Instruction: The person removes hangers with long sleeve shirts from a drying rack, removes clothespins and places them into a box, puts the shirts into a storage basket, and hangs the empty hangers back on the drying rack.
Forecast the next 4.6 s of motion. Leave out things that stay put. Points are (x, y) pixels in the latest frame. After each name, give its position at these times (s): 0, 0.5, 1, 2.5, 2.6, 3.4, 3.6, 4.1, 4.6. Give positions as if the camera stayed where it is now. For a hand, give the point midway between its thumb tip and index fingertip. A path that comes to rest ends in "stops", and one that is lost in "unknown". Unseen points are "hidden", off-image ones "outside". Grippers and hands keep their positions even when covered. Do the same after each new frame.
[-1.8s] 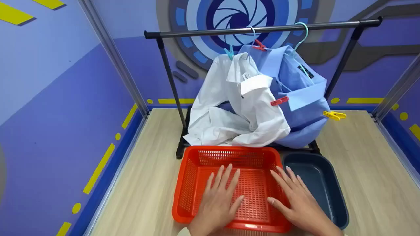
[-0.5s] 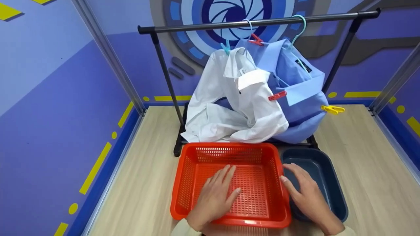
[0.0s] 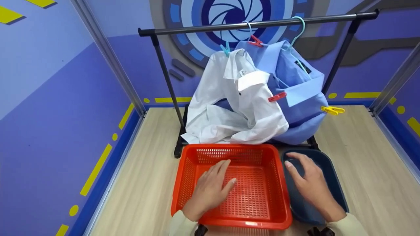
left hand: (236, 171) (238, 163) (237, 174) (197, 178) (196, 178) (192, 180) (192, 180) (187, 180) (185, 180)
right hand: (288, 160) (289, 132) (274, 110) (264, 99) (264, 99) (267, 94) (267, 93) (270, 94) (273, 96)

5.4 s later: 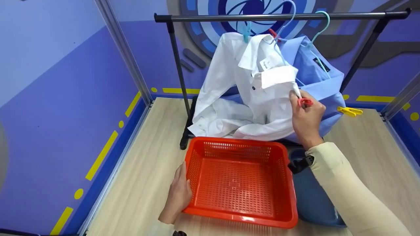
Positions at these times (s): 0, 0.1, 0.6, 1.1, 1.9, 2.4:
white long sleeve shirt: (254, 92) (254, 91) (253, 91) (251, 92) (253, 94) (258, 107)
light blue hanger: (276, 40) (276, 39) (275, 40) (276, 42) (285, 42) (295, 54)
red clothespin: (304, 102) (306, 101) (308, 104) (311, 111) (332, 127) (351, 151)
turquoise clothespin: (246, 33) (245, 30) (242, 30) (242, 30) (240, 22) (242, 30)
right hand: (293, 95) (294, 94) (294, 96) (295, 104) (308, 114) (321, 131)

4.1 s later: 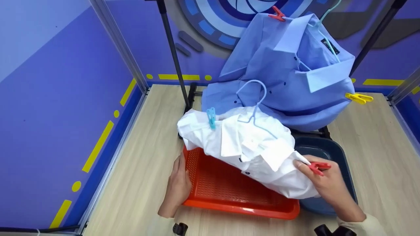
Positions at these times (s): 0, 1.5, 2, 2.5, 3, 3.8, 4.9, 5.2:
light blue hanger: (253, 117) (241, 128) (235, 131) (232, 132) stops
red clothespin: (319, 168) (310, 165) (308, 166) (305, 164) (304, 160) (303, 159) (313, 158) (316, 154)
turquoise clothespin: (211, 118) (204, 132) (201, 135) (200, 138) (197, 138) stops
left hand: (188, 163) (194, 148) (208, 149) (209, 148) (207, 147) (207, 148) stops
right hand: (297, 164) (289, 165) (288, 167) (286, 167) (289, 163) (308, 159) (323, 157) (325, 153)

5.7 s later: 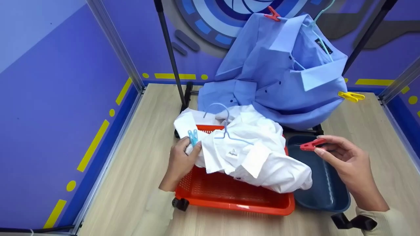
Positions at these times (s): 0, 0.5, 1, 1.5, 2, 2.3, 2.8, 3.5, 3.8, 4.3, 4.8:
red clothespin: (312, 145) (310, 149) (308, 156) hidden hidden hidden hidden hidden hidden hidden hidden
right hand: (320, 146) (315, 149) (310, 156) (306, 169) (304, 172) (305, 172) (305, 161) (296, 158) (286, 167) (287, 162) (289, 161)

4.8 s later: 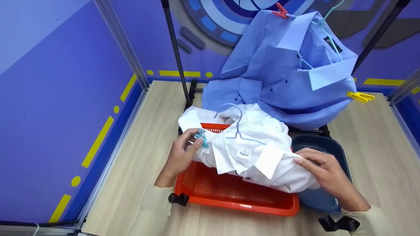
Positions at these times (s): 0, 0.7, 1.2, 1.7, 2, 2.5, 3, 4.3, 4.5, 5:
white long sleeve shirt: (249, 149) (249, 149) (250, 149) (250, 149) (250, 149) (250, 149) (250, 150) (253, 143) (253, 139) (254, 137)
light blue hanger: (238, 133) (239, 132) (238, 133) (238, 133) (238, 134) (239, 134) (239, 133) (246, 108) (249, 100) (248, 96)
turquoise clothespin: (201, 138) (204, 139) (203, 141) (203, 142) (203, 142) (205, 142) (212, 150) (231, 154) (232, 154) (235, 155)
left hand: (206, 139) (205, 141) (205, 144) (203, 145) (201, 144) (204, 144) (210, 147) (230, 155) (232, 156) (237, 157)
right hand: (295, 162) (296, 161) (296, 161) (295, 161) (295, 162) (294, 161) (295, 161) (301, 140) (303, 134) (303, 127)

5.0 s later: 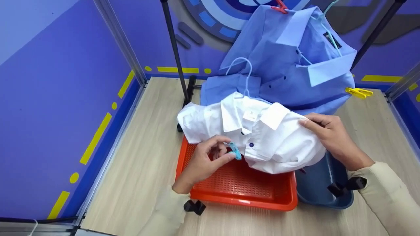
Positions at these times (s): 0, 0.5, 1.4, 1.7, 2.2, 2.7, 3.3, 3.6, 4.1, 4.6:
white long sleeve shirt: (253, 133) (253, 131) (253, 130) (254, 130) (255, 130) (257, 128) (261, 127) stops
light blue hanger: (247, 92) (245, 90) (248, 89) (249, 88) (252, 89) (259, 88) (272, 88) (278, 87) stops
turquoise clothespin: (234, 151) (248, 158) (275, 175) (278, 177) (281, 179) (290, 182) (296, 182) (300, 180) (306, 187) (312, 195)
left hand: (236, 152) (250, 162) (274, 179) (277, 181) (281, 183) (289, 185) (296, 186) (299, 183) (308, 185) (306, 182)
right hand: (301, 123) (300, 120) (301, 119) (302, 119) (304, 121) (308, 120) (317, 122) stops

